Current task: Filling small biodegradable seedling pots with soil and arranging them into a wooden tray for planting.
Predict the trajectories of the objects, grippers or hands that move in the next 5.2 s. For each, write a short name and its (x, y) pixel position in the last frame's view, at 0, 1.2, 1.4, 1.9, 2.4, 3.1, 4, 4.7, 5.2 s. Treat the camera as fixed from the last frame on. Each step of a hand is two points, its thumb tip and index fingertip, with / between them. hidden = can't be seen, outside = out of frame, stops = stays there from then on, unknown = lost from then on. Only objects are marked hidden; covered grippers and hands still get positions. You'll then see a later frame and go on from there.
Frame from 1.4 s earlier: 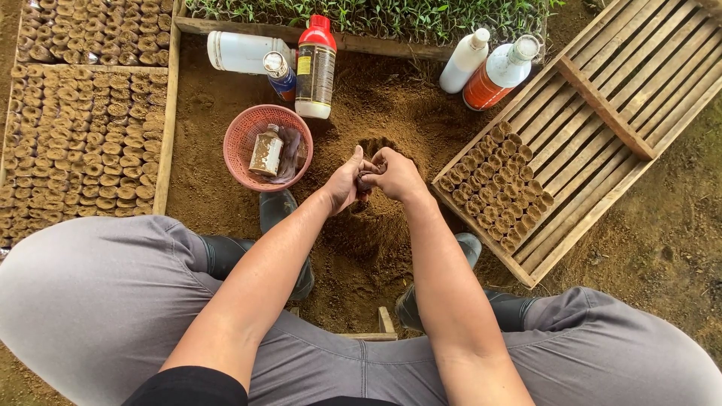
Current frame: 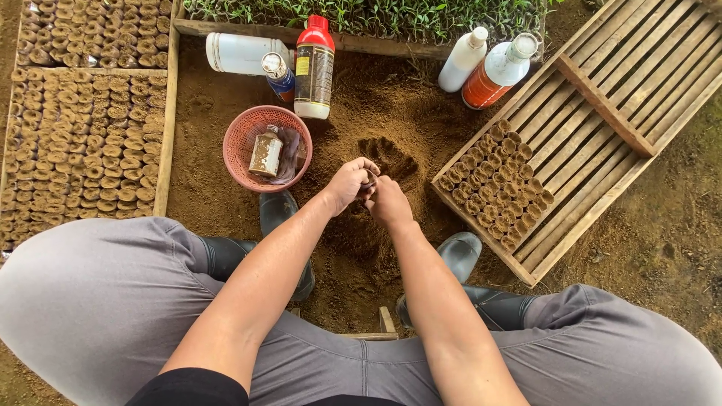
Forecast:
left hand: (368, 181)/(378, 172) (366, 151)/(374, 170) (360, 147)/(374, 173) (351, 144)/(377, 167) (359, 151)/(372, 148) (387, 189)/(386, 168) (390, 200)/(394, 183) (388, 197)/(391, 180) (381, 186)/(380, 172)
right hand: (370, 203)/(370, 189) (376, 178)/(363, 175) (374, 182)/(361, 178) (368, 182)/(378, 174) (367, 185)/(368, 164) (375, 174)/(383, 156) (371, 181)/(372, 163) (372, 179)/(373, 164) (383, 189)/(380, 181)

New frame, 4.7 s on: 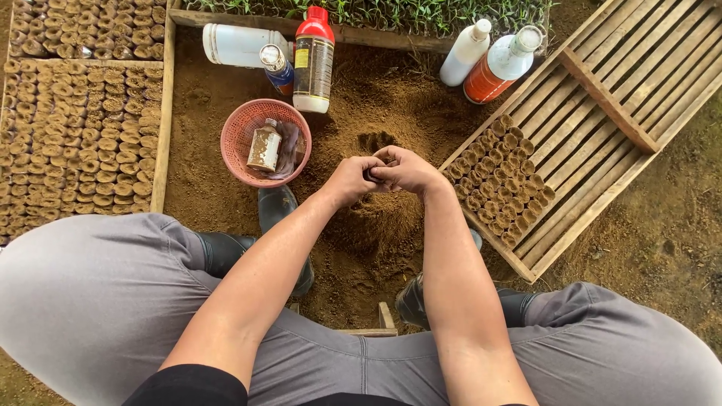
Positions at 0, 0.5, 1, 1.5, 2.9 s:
left hand: (388, 191)/(391, 174) (380, 180)/(380, 166) (380, 173)/(377, 156) (376, 181)/(377, 160) (389, 187)/(388, 168)
right hand: (372, 173)/(372, 158) (383, 184)/(380, 175) (380, 199)/(376, 193) (383, 163)/(364, 159) (372, 171)/(376, 150)

